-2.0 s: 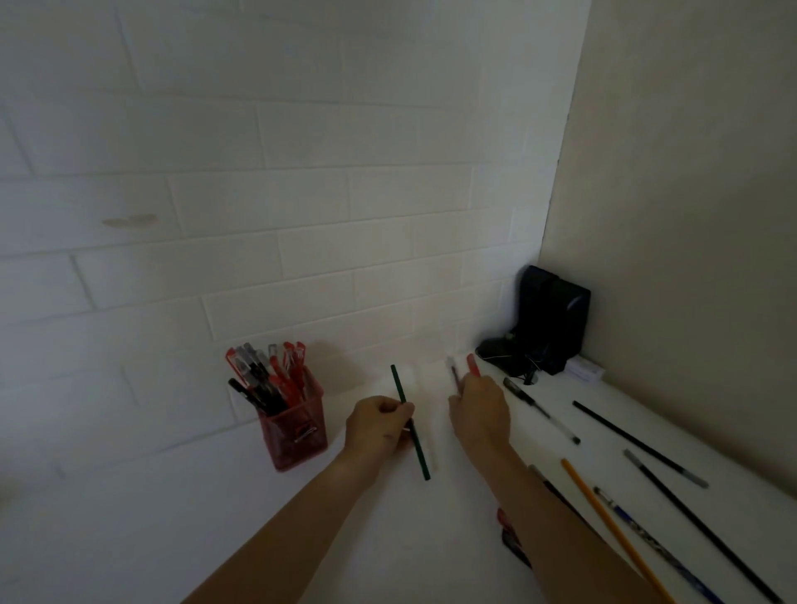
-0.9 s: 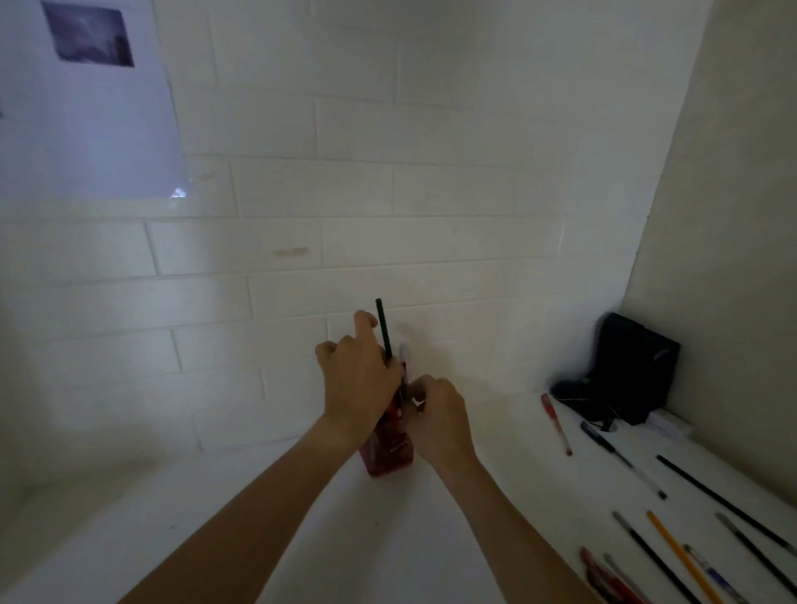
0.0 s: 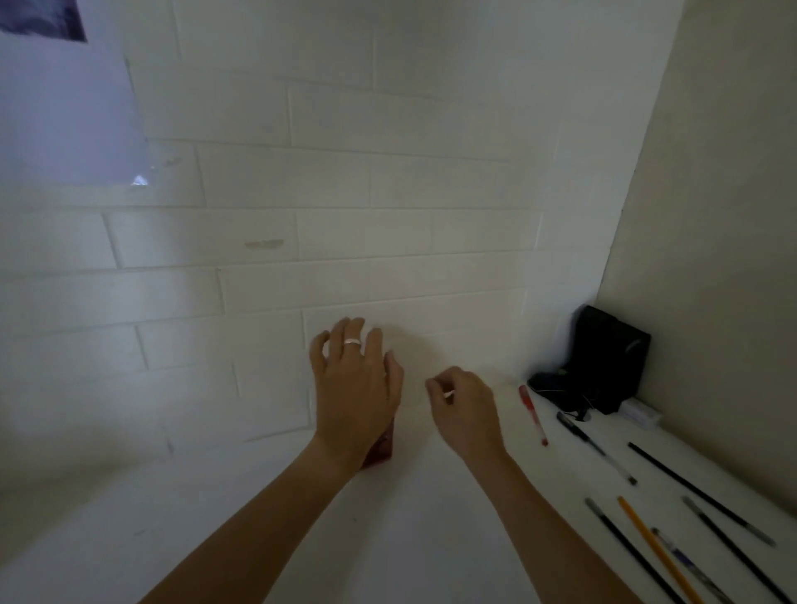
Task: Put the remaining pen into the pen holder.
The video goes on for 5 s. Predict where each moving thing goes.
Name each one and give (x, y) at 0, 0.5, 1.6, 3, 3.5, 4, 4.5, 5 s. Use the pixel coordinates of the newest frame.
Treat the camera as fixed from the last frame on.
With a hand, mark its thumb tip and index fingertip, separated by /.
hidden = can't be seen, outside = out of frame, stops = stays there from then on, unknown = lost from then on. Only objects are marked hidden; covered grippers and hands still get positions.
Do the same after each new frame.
red gel pen: (533, 413) (534, 406) (486, 387) hidden hidden hidden hidden hidden
black-capped gel pen: (595, 448) (595, 448) (555, 429) hidden (393, 391) stops
red gel pen: (584, 567) (584, 567) (584, 567) (584, 567) (584, 567) (584, 567) (567, 587) (544, 571)
black-capped gel pen: (583, 582) (583, 582) (583, 582) (583, 582) (583, 582) (583, 582) (568, 600) (545, 591)
left hand: (384, 354)/(374, 337) (464, 425)/(473, 420) (482, 404)/(481, 402) (378, 366)/(371, 344) (461, 434)/(470, 413) (578, 597)/(578, 553) (541, 584)/(550, 603) (559, 591)/(537, 583)
right hand: (430, 380)/(432, 385) (534, 423)/(534, 418) (566, 440)/(565, 441) (381, 393)/(386, 394) (483, 443)/(484, 430) outside outside outside

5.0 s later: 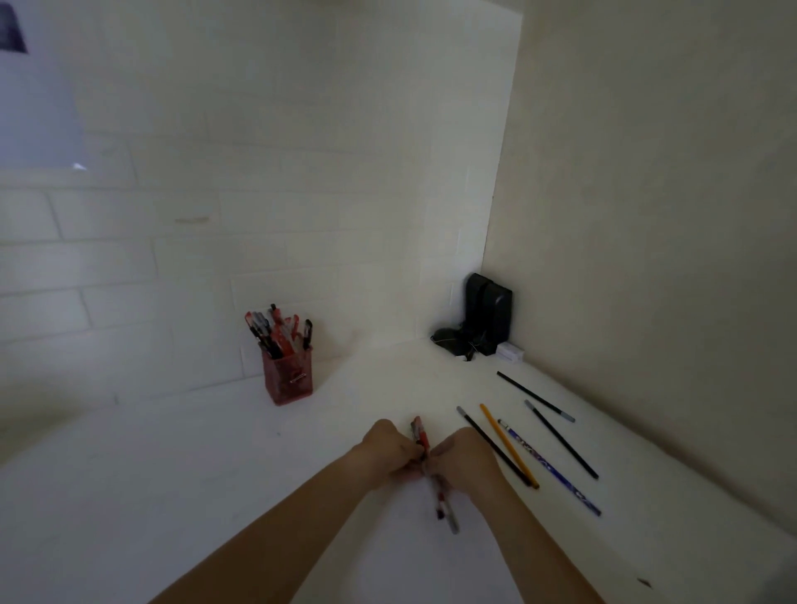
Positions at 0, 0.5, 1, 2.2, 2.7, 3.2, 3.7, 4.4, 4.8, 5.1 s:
red gel pen: (430, 463) (397, 429) (360, 317) hidden hidden hidden hidden hidden hidden hidden
black-capped gel pen: (427, 473) (391, 432) (282, 293) hidden hidden hidden hidden hidden hidden hidden
translucent white pen: (446, 504) (446, 504) (446, 504) (446, 504) (424, 471) (389, 398) (346, 313) (307, 324) (303, 330) (301, 330)
left hand: (423, 457)/(413, 458) (391, 420)/(387, 425) (279, 295)/(267, 246) (306, 353)/(316, 333) (394, 478)/(381, 479) (362, 427)/(359, 431) (289, 364)/(291, 361) (283, 363)/(288, 359) (291, 372)/(295, 364) (343, 408)/(352, 395)
right hand: (419, 468)/(426, 469) (387, 439)/(387, 429) (333, 318)/(339, 316) (355, 367)/(347, 357) (445, 419)/(434, 421) (376, 404)/(372, 418) (339, 318)/(334, 311) (305, 323)/(306, 313) (303, 330)/(306, 321) (384, 379)/(385, 374)

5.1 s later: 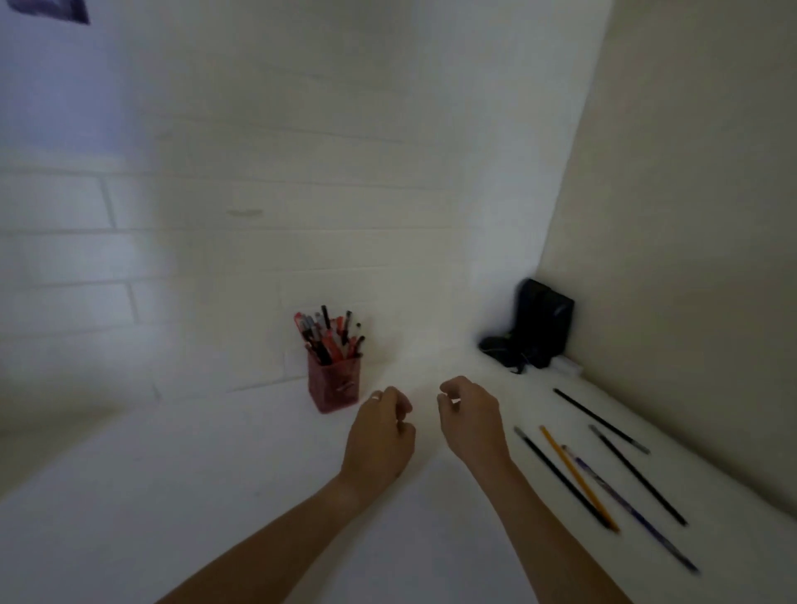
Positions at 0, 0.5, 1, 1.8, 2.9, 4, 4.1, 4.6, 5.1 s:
black pencil with silver end: (563, 478) (563, 478) (545, 479) (542, 483) (517, 469) (451, 430) (442, 414) (355, 283) (330, 284)
yellow pencil: (579, 478) (579, 478) (551, 477) (555, 493) (528, 478) (461, 437) (453, 421) (360, 284) (335, 290)
blue patterned pencil: (630, 508) (630, 508) (630, 508) (616, 472) (538, 485) (466, 435) (455, 416) (366, 278) (341, 291)
black pencil with silver end: (638, 475) (638, 475) (638, 475) (618, 471) (526, 460) (462, 423) (452, 403) (373, 276) (350, 300)
black pencil with silver end: (601, 421) (601, 421) (601, 421) (601, 421) (601, 421) (479, 415) (462, 401) (378, 271) (352, 294)
left hand: (398, 425)/(408, 411) (510, 480)/(517, 469) (530, 470)/(528, 494) (564, 469)/(559, 479) (533, 450)/(536, 458) (464, 413)/(463, 415) (455, 398)/(454, 399) (367, 274)/(368, 268) (344, 303)/(338, 259)
right hand: (442, 395)/(441, 388) (571, 485)/(586, 497) (556, 491)/(577, 501) (634, 481)/(644, 487) (533, 469)/(533, 465) (488, 425)/(480, 418) (468, 413)/(465, 407) (375, 291)/(380, 284) (353, 314)/(354, 307)

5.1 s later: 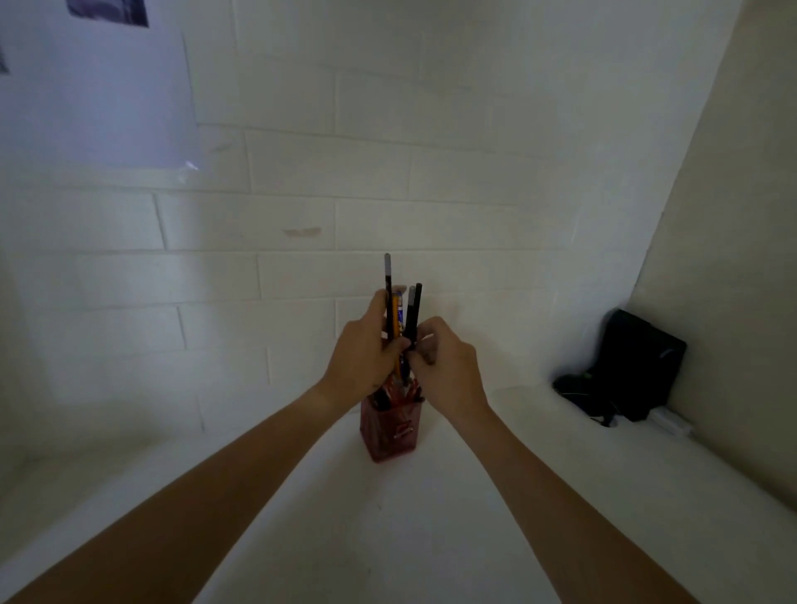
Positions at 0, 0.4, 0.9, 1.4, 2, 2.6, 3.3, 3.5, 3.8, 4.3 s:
black pencil with silver end: (389, 311) (395, 332) (378, 313) hidden hidden hidden hidden hidden hidden hidden
yellow pencil: (396, 321) hidden hidden hidden hidden hidden hidden hidden (389, 350) (389, 350)
blue patterned pencil: (402, 321) (402, 337) hidden hidden hidden hidden hidden hidden hidden hidden
black pencil with silver end: (415, 326) (418, 341) (406, 345) hidden hidden hidden hidden hidden hidden hidden
left hand: (406, 337)/(402, 287) (414, 343)/(401, 277) (397, 318)/(370, 260) (402, 324)/(412, 300) (408, 328)/(414, 328) (377, 327)/(406, 350) (416, 342)/(416, 339) (422, 353)/(402, 317) (411, 384)/(380, 332) (412, 380)/(371, 322)
right hand: (416, 351)/(417, 343) (415, 362)/(414, 363) (404, 361)/(401, 366) (404, 364)/(403, 364) (405, 350)/(400, 345) (365, 406)/(393, 347) (371, 412)/(391, 363) (369, 426)/(397, 369) (377, 402)/(402, 374) (388, 403)/(425, 358)

